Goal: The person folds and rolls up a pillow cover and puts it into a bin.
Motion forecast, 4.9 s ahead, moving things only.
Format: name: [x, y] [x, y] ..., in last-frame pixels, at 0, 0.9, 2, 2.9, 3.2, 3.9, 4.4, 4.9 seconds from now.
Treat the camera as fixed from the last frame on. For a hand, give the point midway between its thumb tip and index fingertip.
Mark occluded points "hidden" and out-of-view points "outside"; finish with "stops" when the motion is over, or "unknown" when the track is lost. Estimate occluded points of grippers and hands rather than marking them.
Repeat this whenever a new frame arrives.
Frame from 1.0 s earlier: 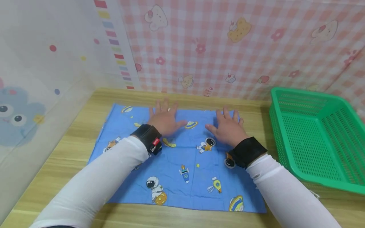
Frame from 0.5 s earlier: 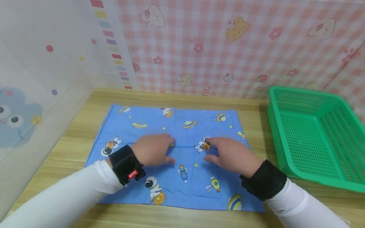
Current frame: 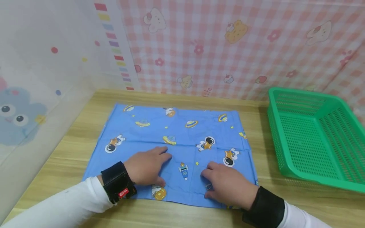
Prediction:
blue space-print pillow cover: [176, 149] [175, 143] [175, 142] stops
left hand: [169, 167] [177, 187] [175, 178] [129, 174] [108, 171] [89, 164] [88, 156] [88, 149]
right hand: [202, 184] [193, 194] [193, 184] [226, 187] [240, 187] [256, 186] [259, 187] [254, 175]

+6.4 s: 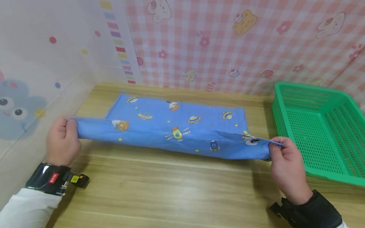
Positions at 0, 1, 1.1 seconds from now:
left hand: [80, 122] [84, 110] [84, 108]
right hand: [266, 142] [263, 128] [263, 127]

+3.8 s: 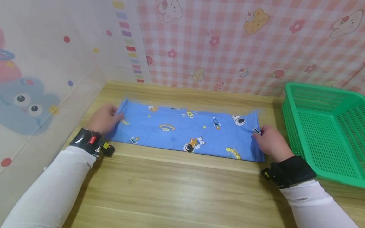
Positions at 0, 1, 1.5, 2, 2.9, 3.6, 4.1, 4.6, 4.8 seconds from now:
blue space-print pillow cover: [188, 130] [188, 130] [188, 130] [188, 130] [189, 130] [189, 128] [190, 127] [196, 124] [201, 123]
left hand: [122, 112] [122, 116] [121, 116] [116, 122] [128, 123] [135, 128] [138, 127] [149, 128] [153, 128]
right hand: [253, 133] [255, 138] [256, 141] [239, 144] [235, 148] [234, 144] [223, 145] [233, 139] [237, 139]

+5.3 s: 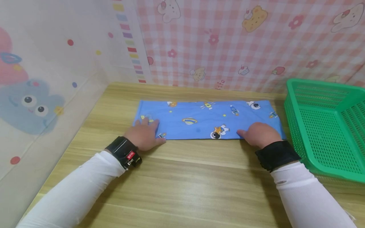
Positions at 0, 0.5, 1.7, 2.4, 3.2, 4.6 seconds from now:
left hand: [162, 129] [158, 130] [141, 109] [139, 110] [139, 110] [142, 110]
right hand: [242, 134] [230, 133] [143, 140] [134, 144] [134, 145] [139, 147]

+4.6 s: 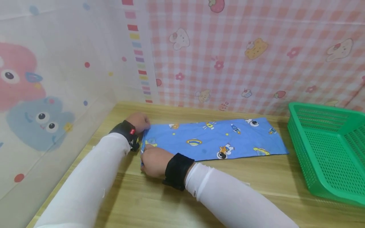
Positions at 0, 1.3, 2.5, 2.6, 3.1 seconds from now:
right hand: [145, 165] [143, 160] [152, 155] [152, 156] [147, 160]

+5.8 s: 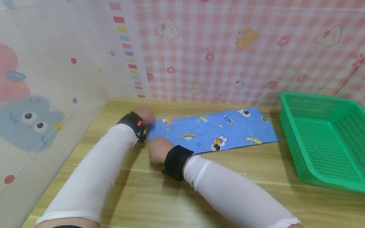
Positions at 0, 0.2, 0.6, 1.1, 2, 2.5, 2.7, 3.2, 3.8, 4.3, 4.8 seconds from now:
left hand: [150, 122] [150, 122] [150, 123] [152, 123] [154, 125] [153, 123] [153, 123] [155, 122] [156, 123] [160, 122] [162, 122]
right hand: [155, 151] [155, 152] [152, 151] [152, 152] [160, 151] [156, 151] [155, 153] [156, 151] [162, 150] [162, 148] [161, 152]

